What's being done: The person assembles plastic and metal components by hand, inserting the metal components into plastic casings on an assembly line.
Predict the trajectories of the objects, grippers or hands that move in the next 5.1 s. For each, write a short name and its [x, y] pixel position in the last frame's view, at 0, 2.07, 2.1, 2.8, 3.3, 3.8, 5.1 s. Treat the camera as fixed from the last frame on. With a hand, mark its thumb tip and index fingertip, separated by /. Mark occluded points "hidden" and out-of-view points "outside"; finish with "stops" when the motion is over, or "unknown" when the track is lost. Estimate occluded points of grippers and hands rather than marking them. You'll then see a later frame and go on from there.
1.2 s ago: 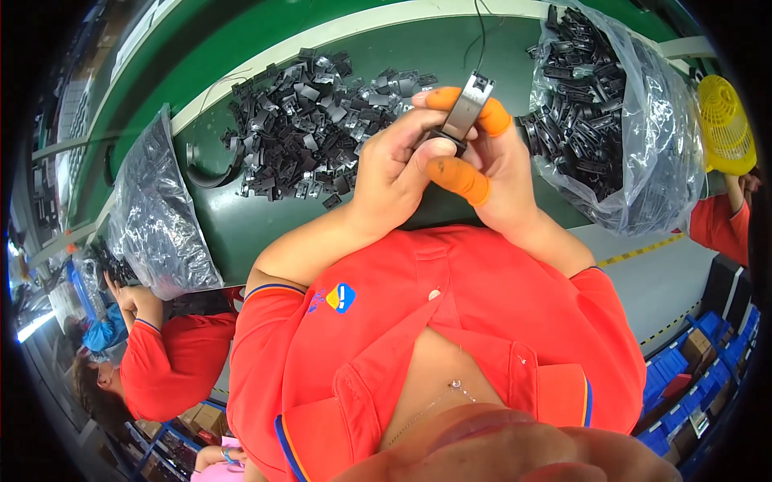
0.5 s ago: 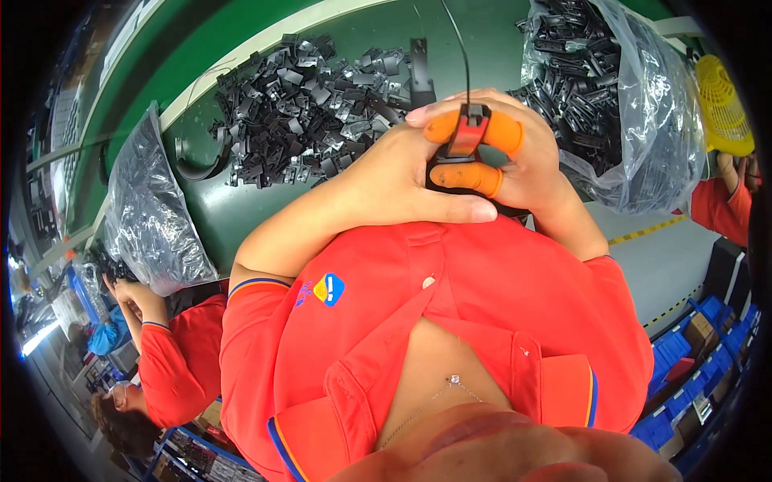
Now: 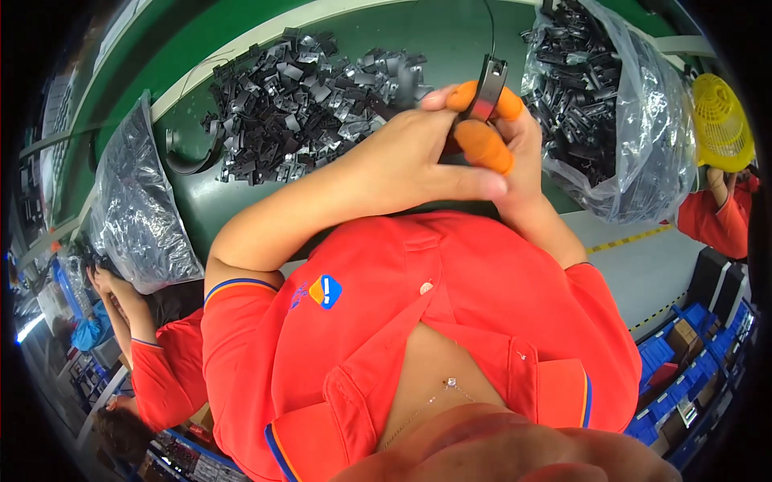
black headband with metal slider and wire: [191, 166] [201, 124] [242, 129] [392, 111] [389, 143] [390, 151] [407, 130]
black plastic casing: hidden [452, 120] [467, 106] [449, 102] [439, 82] [462, 87] hidden
left hand: [496, 173]/[486, 138] [103, 94]/[128, 65] [137, 73]/[169, 43] [375, 64]/[413, 60] [386, 69]/[421, 62] [389, 78]/[420, 85] [443, 152]/[433, 124]
right hand: [471, 129]/[456, 94] [464, 134]/[470, 113] [477, 124]/[486, 103] [483, 89]/[459, 68] [461, 77]/[453, 54] [502, 66]/[470, 55] [456, 111]/[444, 99]

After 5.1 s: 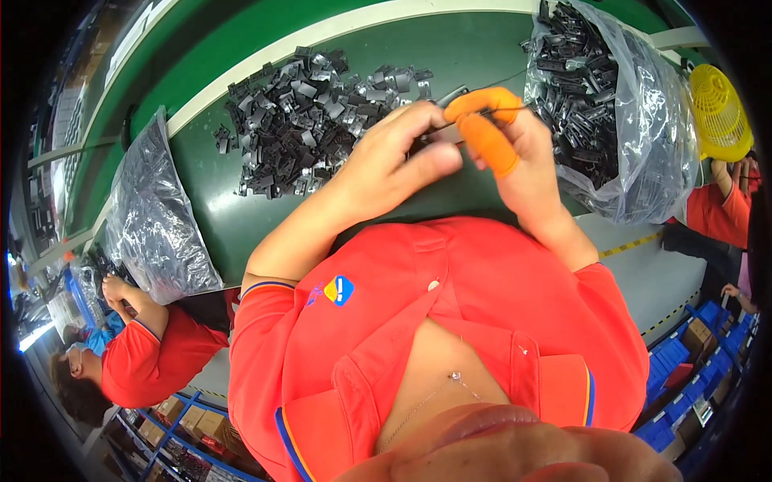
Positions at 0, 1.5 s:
black headband with metal slider and wire: [420, 142] [289, 79]
left hand: [455, 161]/[444, 135] [216, 67]/[246, 24]
right hand: [465, 123]/[454, 111] [456, 111]/[448, 94]

